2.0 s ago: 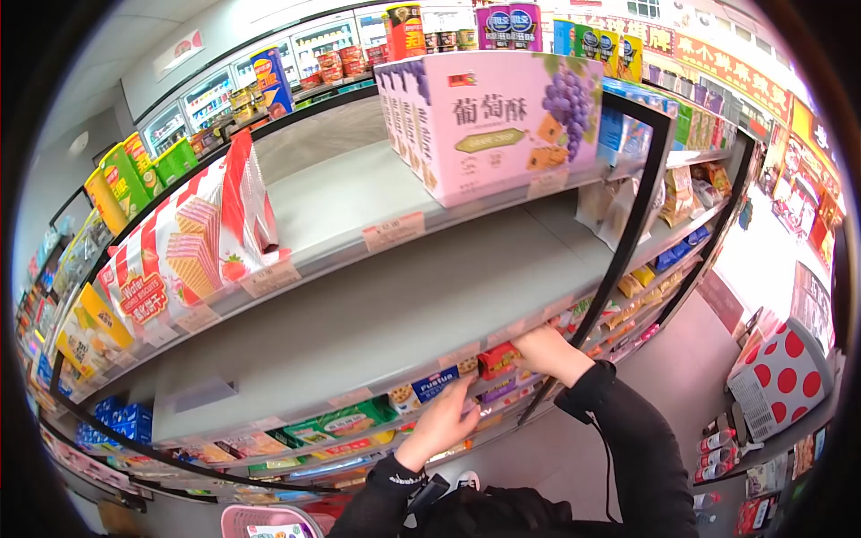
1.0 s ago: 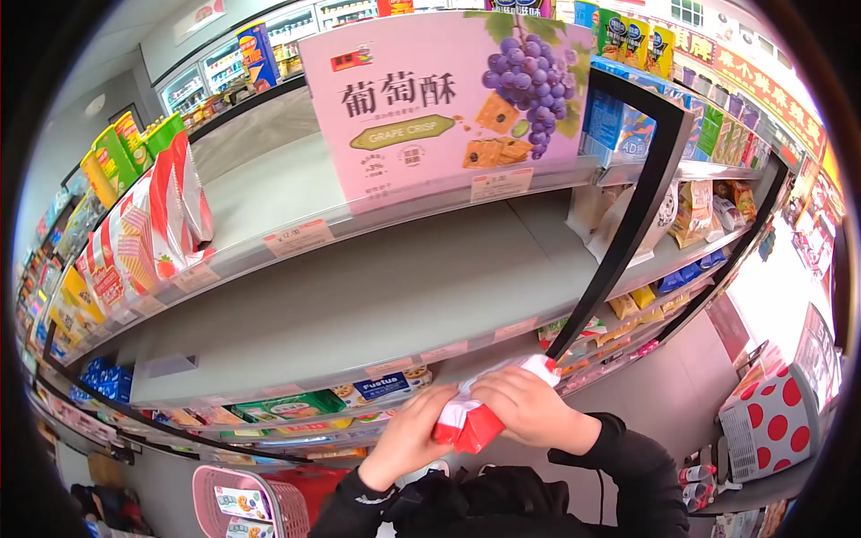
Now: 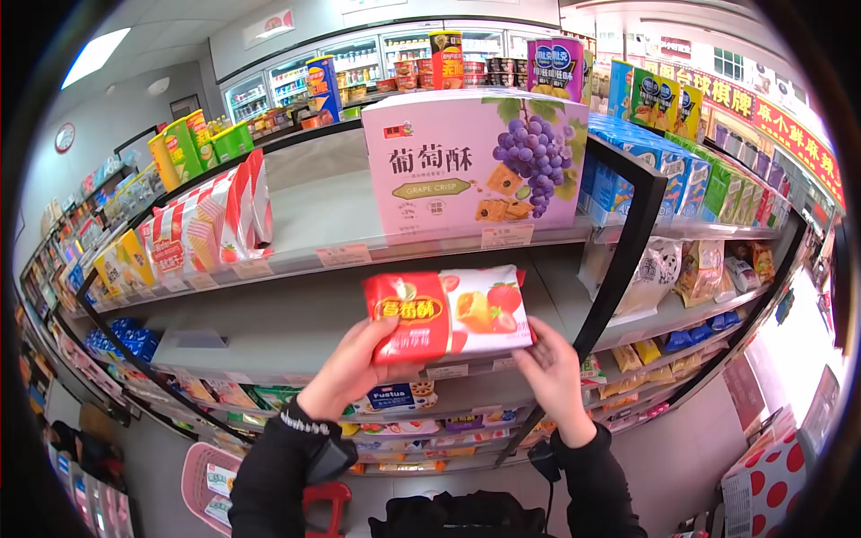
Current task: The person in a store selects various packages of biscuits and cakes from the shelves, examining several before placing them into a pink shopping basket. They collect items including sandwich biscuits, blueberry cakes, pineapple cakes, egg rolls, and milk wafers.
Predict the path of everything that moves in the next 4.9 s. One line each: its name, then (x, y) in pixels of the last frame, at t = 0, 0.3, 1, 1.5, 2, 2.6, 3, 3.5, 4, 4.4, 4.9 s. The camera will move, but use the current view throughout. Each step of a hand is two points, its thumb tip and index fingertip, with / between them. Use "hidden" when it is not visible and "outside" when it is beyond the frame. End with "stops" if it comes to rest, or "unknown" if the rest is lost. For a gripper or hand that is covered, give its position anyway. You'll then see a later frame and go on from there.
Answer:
red and white strawberry cake pack: (448, 315) (465, 284) (478, 292) stops
red and white strawberry cake pack: hidden hidden hidden hidden (481, 382) (485, 403) (459, 444) (469, 277) (488, 270) stops
left hand: (392, 316)/(409, 317) (430, 280)/(434, 282) (368, 395)/(383, 366) (400, 448)/(409, 430) (442, 396)/(448, 388) (444, 404)/(449, 393) (403, 463)/(407, 433) (400, 259)/(414, 262) (432, 249)/(431, 253) (379, 402)/(391, 386) (432, 438)/(440, 427)
right hand: (515, 354)/(527, 318) (526, 300)/(529, 275) (486, 421)/(481, 403) (484, 358)/(486, 344) (498, 382)/(493, 371) (517, 432)/(545, 390) (523, 473)/(535, 431) (521, 296)/(538, 262) (537, 265)/(553, 243) (475, 426)/(465, 404) (472, 367)/(472, 353)

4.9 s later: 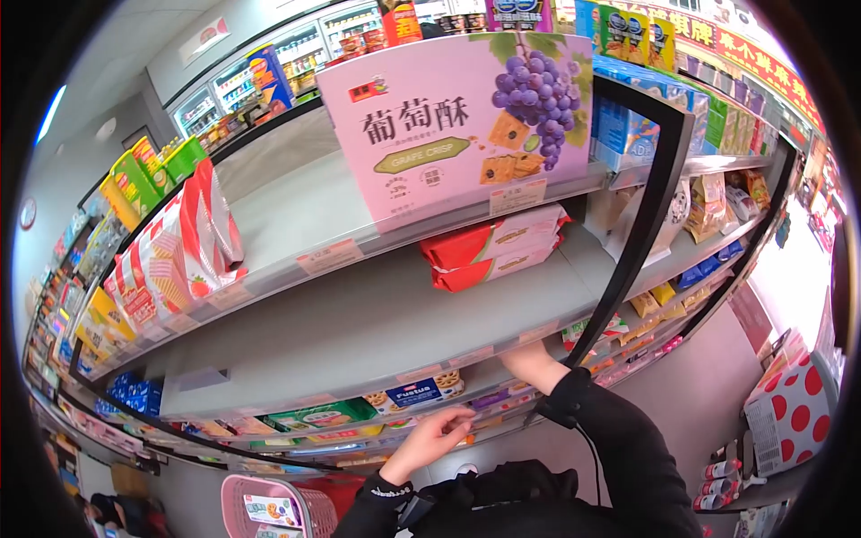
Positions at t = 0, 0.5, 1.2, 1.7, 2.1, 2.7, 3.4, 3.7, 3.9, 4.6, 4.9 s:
red and white strawberry cake pack: hidden (518, 366) (488, 425) (492, 312) (511, 283) stops
white and blue Fustua biscuit pack: (414, 393) (414, 393) (414, 393) (414, 393) (414, 393) (414, 393) (433, 397) (431, 446) (376, 423) (368, 341) (378, 337)
left hand: (466, 427)/(471, 413) (486, 372)/(499, 369) (456, 457)/(448, 431) (441, 382)/(423, 316) (469, 318)/(457, 283) (414, 442)/(413, 424) (405, 421)/(381, 403) (396, 474)/(381, 458) (332, 463)/(312, 438) (328, 362)/(311, 348) (335, 360)/(319, 349)
right hand: (491, 343)/(489, 327) (534, 388)/(527, 378) (557, 402)/(558, 377) (573, 308)/(572, 282) (568, 286)/(581, 248) (521, 405)/(520, 374) (464, 378)/(463, 356) (483, 452)/(473, 421) (452, 436)/(440, 385) (440, 349)/(436, 297) (447, 350)/(448, 296)

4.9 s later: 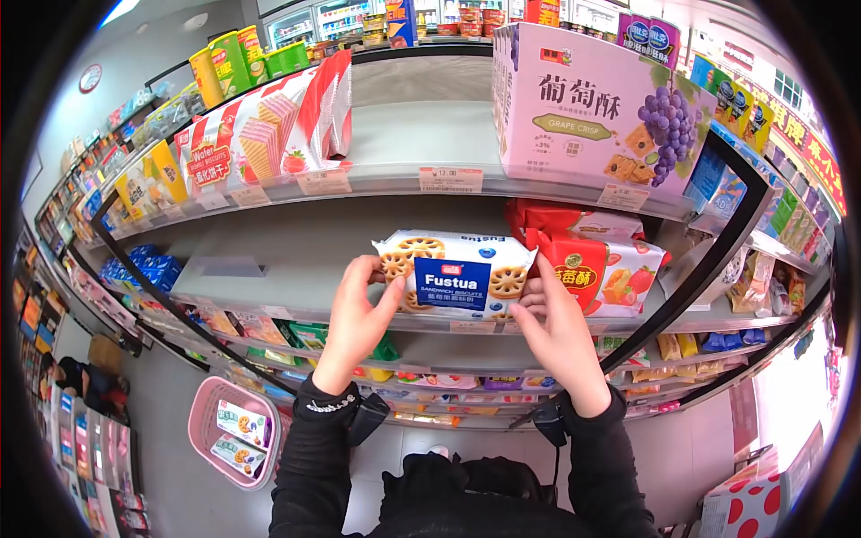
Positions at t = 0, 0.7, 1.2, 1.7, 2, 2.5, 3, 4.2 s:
green scallion cracker pack: (312, 338) (312, 338) (312, 338) (310, 333) (263, 345) (244, 242) (293, 235) (313, 249)
left hand: (399, 285)/(385, 269) (388, 415)/(385, 397) (309, 358)/(295, 333) (303, 365)/(295, 348) (264, 377)/(257, 365) (248, 255)/(251, 225) (291, 224)/(290, 219) (311, 335)/(303, 313)
right hand: (517, 308)/(532, 261) (475, 413)/(467, 398) (379, 366)/(389, 346) (381, 370)/(391, 368) (340, 399)/(343, 389) (313, 265)/(338, 222) (341, 236)/(350, 213) (408, 327)/(415, 315)

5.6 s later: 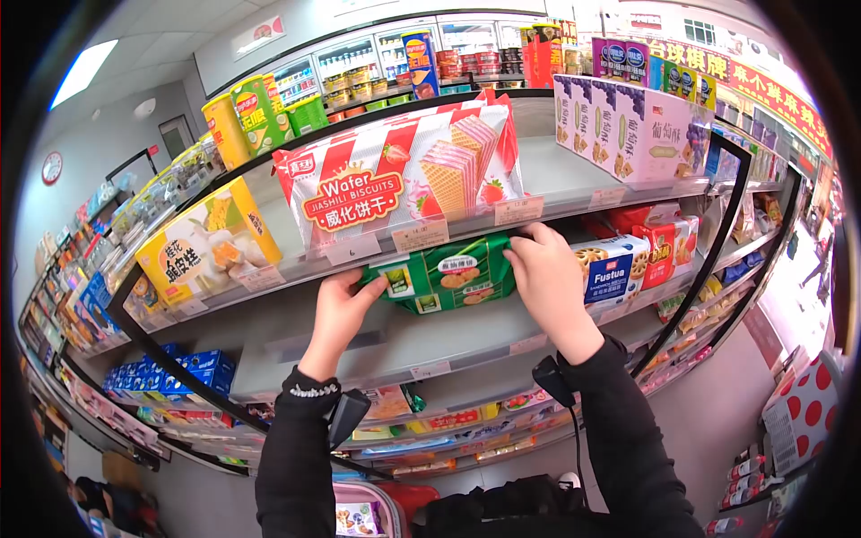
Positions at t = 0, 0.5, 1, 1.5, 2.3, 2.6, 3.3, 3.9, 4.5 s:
green scallion cracker pack: hidden hidden hidden (494, 367) (497, 423) (472, 418) (460, 308) stops
left hand: (383, 282)/(381, 274) (384, 383)/(373, 350) (455, 393)/(434, 367) (459, 378)/(445, 361) (461, 452)/(443, 420) (423, 471)/(403, 430) (413, 365)/(387, 325) (356, 427)/(331, 408) (357, 426)/(348, 419)
right hand: (510, 256)/(513, 247) (526, 369)/(523, 347) (508, 350)/(509, 336) (533, 350)/(534, 341) (550, 431)/(551, 418) (540, 443)/(545, 411) (529, 334)/(539, 304) (427, 419)/(422, 402) (418, 414)/(428, 411)

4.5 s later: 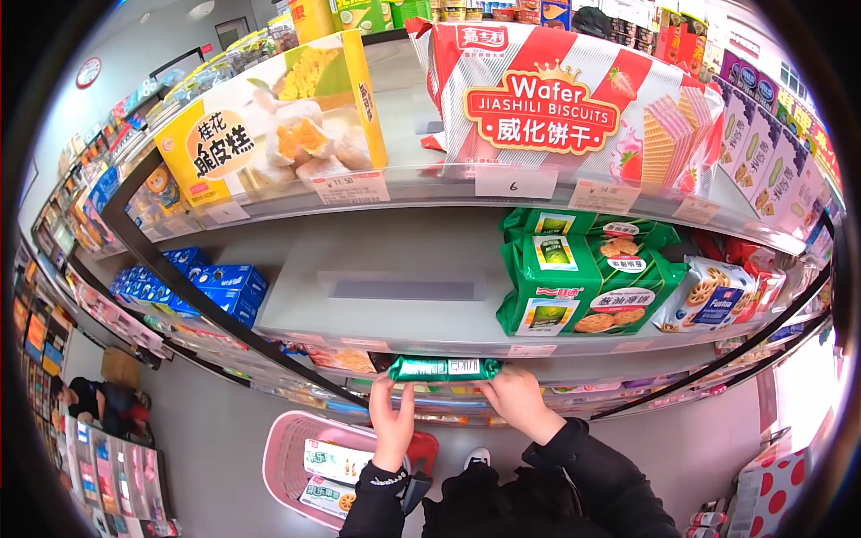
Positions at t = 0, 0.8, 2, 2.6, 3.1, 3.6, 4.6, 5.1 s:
green-edged Haochidian biscuit pack: (443, 369) (527, 458) (395, 236) (417, 279) stops
green-edged Haochidian biscuit pack: hidden hidden hidden hidden hidden hidden (359, 285) (412, 233)
left hand: (408, 387)/(399, 377) (478, 480)/(456, 453) (365, 230)/(367, 228) (346, 348)/(344, 328) (419, 361)/(402, 335) (415, 358)/(400, 345) (317, 348)/(294, 288) (374, 257)/(368, 222)
right hand: (481, 386)/(493, 384) (557, 477)/(567, 451) (415, 256)/(437, 231) (437, 449)/(432, 427) (471, 352)/(483, 327) (473, 349)/(483, 327) (436, 349)/(418, 313) (458, 272)/(453, 227)

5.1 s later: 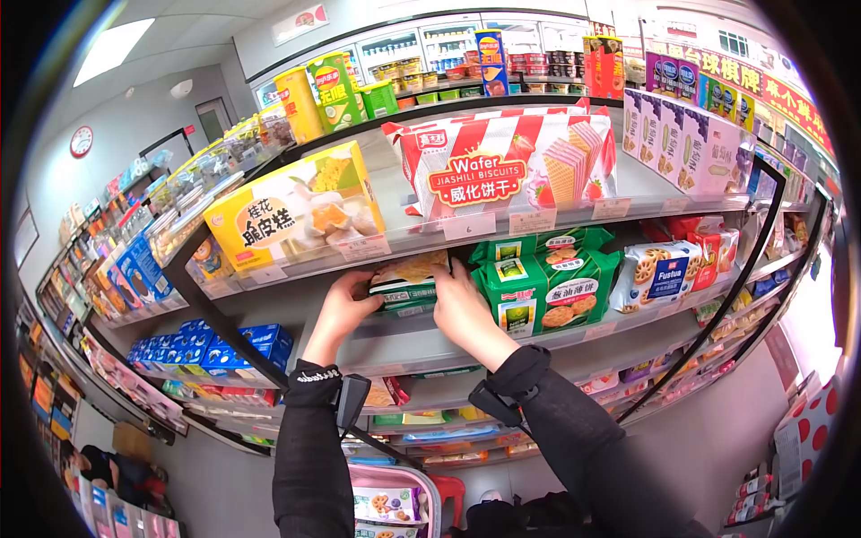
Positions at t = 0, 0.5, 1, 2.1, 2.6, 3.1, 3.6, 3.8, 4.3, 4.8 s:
green-edged Haochidian biscuit pack: hidden hidden hidden (380, 294) (399, 275) (409, 276) stops
green-edged Haochidian biscuit pack: hidden hidden hidden hidden hidden hidden hidden hidden (475, 399) (430, 395)
left hand: (382, 301)/(373, 276) (410, 409)/(411, 397) (429, 382)/(413, 366) (350, 342)/(338, 325) (369, 290)/(362, 269) (360, 355)/(345, 330) (439, 388)/(421, 371) (434, 387)/(419, 372) (436, 417)/(444, 411) (395, 444)/(372, 400)
right hand: (446, 300)/(437, 268) (476, 439)/(466, 415) (475, 369)/(478, 355) (435, 328)/(419, 311) (440, 301)/(434, 252) (442, 395)/(419, 363) (468, 376)/(473, 358) (477, 365)/(479, 353) (517, 415)/(504, 397) (491, 451)/(476, 403)

